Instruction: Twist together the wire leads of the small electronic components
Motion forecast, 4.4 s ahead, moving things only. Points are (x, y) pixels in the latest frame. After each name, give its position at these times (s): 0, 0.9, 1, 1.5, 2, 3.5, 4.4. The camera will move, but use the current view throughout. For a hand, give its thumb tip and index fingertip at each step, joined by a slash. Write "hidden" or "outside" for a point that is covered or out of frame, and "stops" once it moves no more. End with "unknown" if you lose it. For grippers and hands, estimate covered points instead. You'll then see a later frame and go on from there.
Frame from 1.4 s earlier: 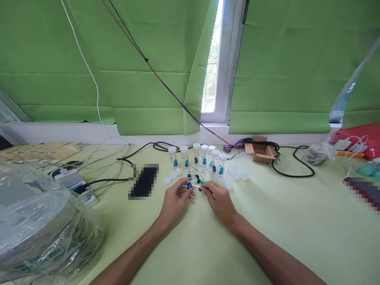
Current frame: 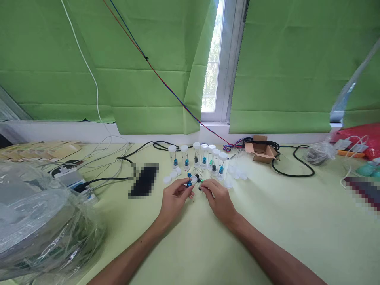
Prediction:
right hand: (204, 187)/(200, 191) (202, 187)/(200, 191) (202, 187)/(200, 191) (202, 184)/(201, 186) (204, 183)/(201, 183) (207, 179)/(203, 188) (208, 179)/(204, 187)

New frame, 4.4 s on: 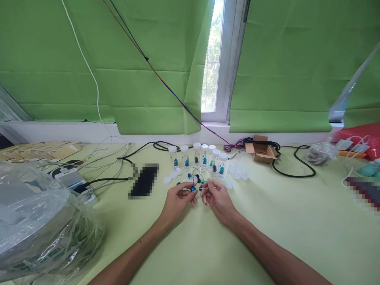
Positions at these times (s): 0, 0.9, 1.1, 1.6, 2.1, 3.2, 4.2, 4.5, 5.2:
right hand: (208, 180)/(205, 188) (204, 186)/(206, 185) (203, 186)/(205, 186) (203, 185)/(205, 192) (203, 185)/(206, 195) (203, 185)/(203, 190) (202, 189)/(200, 197) (203, 186)/(201, 194) (204, 183)/(205, 189)

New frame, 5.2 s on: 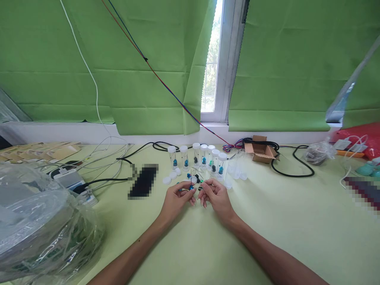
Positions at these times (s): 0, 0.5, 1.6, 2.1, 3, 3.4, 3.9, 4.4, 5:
right hand: (203, 183)/(204, 189) (202, 184)/(204, 190) (199, 190)/(197, 194) (200, 191)/(195, 194) (198, 189)/(199, 197) (197, 188)/(200, 196) (197, 190)/(197, 192) (197, 196)/(193, 192) (198, 192)/(196, 201)

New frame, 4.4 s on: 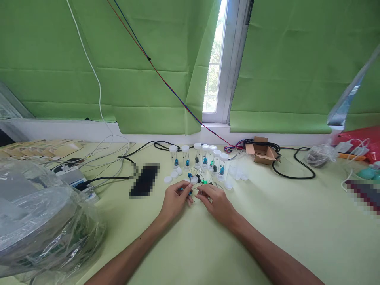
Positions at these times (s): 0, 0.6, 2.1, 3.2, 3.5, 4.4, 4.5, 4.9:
small blue component with wire leads: (190, 193) (190, 194) (191, 193) (191, 193) (191, 192) (191, 184) stops
left hand: (194, 185)/(195, 189) (195, 186)/(196, 188) (194, 184)/(195, 189) (194, 184)/(195, 189) (194, 185)/(195, 189) (195, 187)/(195, 178) (195, 187)/(195, 177) (194, 187)/(196, 180)
right hand: (198, 195)/(194, 192) (199, 192)/(197, 201) (202, 191)/(196, 191) (201, 192)/(196, 194) (200, 192)/(198, 199) stops

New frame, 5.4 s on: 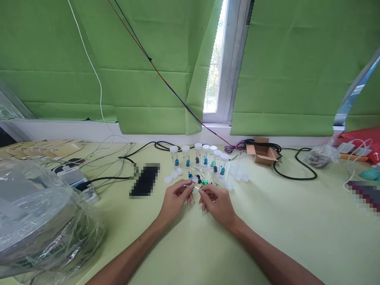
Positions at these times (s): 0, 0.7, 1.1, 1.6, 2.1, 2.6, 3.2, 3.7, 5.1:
small blue component with wire leads: (189, 186) (189, 186) (189, 185) (188, 187) (186, 188) stops
right hand: (200, 191)/(200, 198) (200, 191)/(200, 198) (200, 191)/(200, 199) (199, 191)/(200, 199) (198, 189)/(202, 195) (202, 183)/(200, 192) (201, 191)/(196, 194) (201, 186)/(201, 193) (203, 189)/(200, 198)

